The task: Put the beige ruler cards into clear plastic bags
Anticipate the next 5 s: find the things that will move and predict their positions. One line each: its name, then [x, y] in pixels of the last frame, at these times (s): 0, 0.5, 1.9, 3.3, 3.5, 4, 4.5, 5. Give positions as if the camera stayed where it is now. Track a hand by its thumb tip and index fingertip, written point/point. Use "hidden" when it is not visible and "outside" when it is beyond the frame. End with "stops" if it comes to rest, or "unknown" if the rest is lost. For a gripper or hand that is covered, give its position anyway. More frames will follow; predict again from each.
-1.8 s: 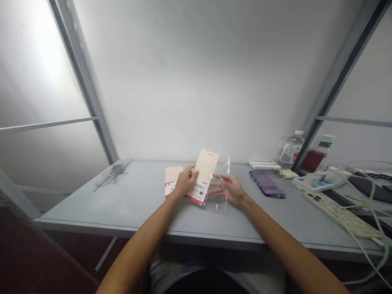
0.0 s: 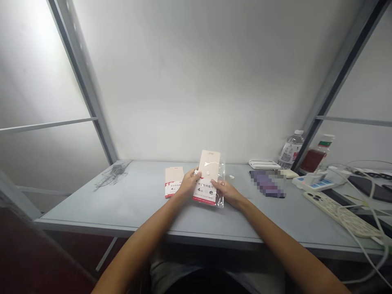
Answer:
beige ruler card with red and white label: [207, 177] [211, 184] [214, 182] [210, 184] [207, 180] [205, 183] stops
clear plastic bag: [214, 180] [213, 186] [214, 181] [210, 182] [207, 180] [205, 183] stops
left hand: [202, 172]/[203, 170] [207, 180]/[202, 184] [207, 179]/[207, 184] [207, 179]/[204, 185] [205, 176]/[202, 183] [195, 173]/[193, 174] [180, 180]/[167, 176] [178, 184]/[168, 180]
right hand: [212, 181]/[207, 189] [212, 183]/[207, 185] [216, 177]/[211, 180] [211, 185]/[208, 186] [210, 185]/[207, 185] [212, 185]/[213, 180] [231, 178]/[239, 177] [235, 183]/[245, 181]

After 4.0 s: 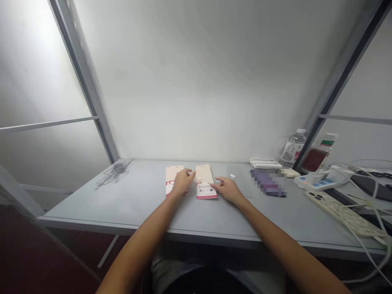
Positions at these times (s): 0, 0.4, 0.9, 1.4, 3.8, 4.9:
beige ruler card with red and white label: [172, 177] [177, 180] [176, 181] [175, 178] [201, 182] [202, 176]
clear plastic bag: hidden [237, 182] [238, 182] [240, 170] [223, 169] [224, 168]
left hand: [195, 171]/[193, 173] [180, 178]/[167, 174] [178, 182]/[169, 179] [177, 180]/[170, 178] [198, 177]/[200, 176] [200, 171]/[201, 171]
right hand: [212, 184]/[213, 179] [232, 177]/[240, 176] [235, 182]/[246, 180] [242, 170]/[241, 171] [229, 171]/[227, 160] [233, 167]/[223, 160]

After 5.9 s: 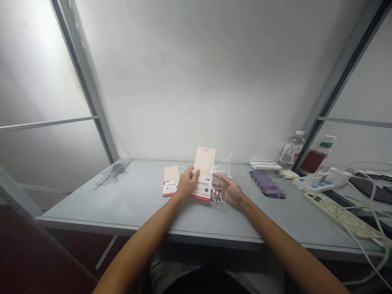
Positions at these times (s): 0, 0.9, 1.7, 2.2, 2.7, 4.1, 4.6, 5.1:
beige ruler card with red and white label: [203, 174] [210, 177] [211, 184] [211, 183] [211, 177] [206, 178] [214, 194] [214, 194]
clear plastic bag: [220, 177] [218, 180] [213, 185] [213, 185] [211, 177] [206, 178] [214, 194] [214, 194]
left hand: [199, 171]/[200, 170] [206, 179]/[199, 183] [206, 180]/[197, 182] [208, 182]/[203, 187] [199, 168]/[206, 177] [201, 175]/[198, 176] [196, 178]/[191, 172] [179, 183]/[166, 179]
right hand: [221, 174]/[209, 174] [220, 174]/[213, 177] [212, 183]/[210, 187] [213, 181]/[210, 186] [213, 182]/[210, 184] [211, 186]/[209, 184] [228, 175]/[227, 178] [231, 183]/[245, 182]

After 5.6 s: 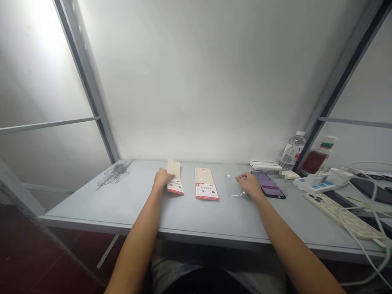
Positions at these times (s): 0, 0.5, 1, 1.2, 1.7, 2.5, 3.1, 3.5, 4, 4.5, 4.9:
beige ruler card with red and white label: [175, 177] [188, 175] [204, 192] [204, 190] [205, 195] [206, 186] [202, 179] [201, 176] [199, 175] stops
clear plastic bag: [235, 182] [231, 176] [224, 169] [223, 170] [224, 170] [224, 170] [222, 171] [220, 171] [216, 172] [216, 175] [216, 176]
left hand: [175, 176]/[169, 173] [185, 168]/[184, 165] [202, 184]/[205, 172] [200, 182]/[202, 170] [202, 186]/[209, 173] [201, 179]/[202, 166] [198, 172]/[198, 164] [196, 170]/[195, 163] stops
right hand: [236, 177]/[238, 178] [237, 170]/[235, 166] [230, 172]/[230, 162] [230, 172]/[229, 163] [230, 172]/[230, 162] [228, 172]/[225, 162] [232, 169]/[224, 166] [229, 170]/[222, 169] [227, 170]/[218, 169] [223, 173]/[213, 172] [222, 174]/[212, 174]

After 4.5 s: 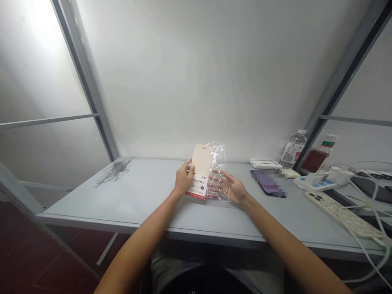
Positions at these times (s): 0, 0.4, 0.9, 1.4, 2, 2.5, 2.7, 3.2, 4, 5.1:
beige ruler card with red and white label: [199, 172] [200, 172] [203, 174] [206, 174] [209, 177] [213, 180] [213, 180] [212, 175] [209, 180] [205, 182]
clear plastic bag: [217, 173] [217, 175] [214, 176] [215, 176] [214, 179] [213, 178] [213, 179] [211, 173] [209, 179] [205, 182]
left hand: [194, 167]/[193, 159] [194, 167]/[193, 159] [197, 168]/[196, 162] [204, 174]/[205, 177] [205, 174]/[206, 175] [206, 179]/[201, 181] [207, 179]/[202, 180] [199, 167]/[204, 175] [205, 176]/[202, 181] [193, 173]/[190, 180]
right hand: [223, 171]/[213, 171] [222, 172]/[212, 172] [218, 175]/[211, 175] [218, 175]/[212, 177] [215, 179]/[209, 179] [213, 182]/[208, 183] [213, 183]/[207, 183] [214, 181]/[210, 183] [211, 186]/[208, 189] [219, 178]/[220, 186]

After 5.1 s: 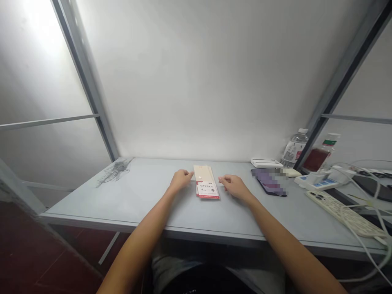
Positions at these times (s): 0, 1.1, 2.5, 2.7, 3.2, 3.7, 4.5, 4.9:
beige ruler card with red and white label: [206, 181] [214, 179] [213, 187] [211, 185] [214, 177] stops
clear plastic bag: [206, 181] [214, 179] [213, 187] [211, 185] [214, 176] stops
left hand: [194, 172]/[191, 179] [209, 182]/[205, 172] [206, 183]/[205, 187] [204, 182]/[204, 184] [196, 177]/[201, 166] [205, 173]/[206, 177] stops
right hand: [220, 178]/[221, 186] [215, 180]/[212, 181] [213, 189]/[210, 190] [213, 189]/[210, 190] [215, 182]/[213, 177] stops

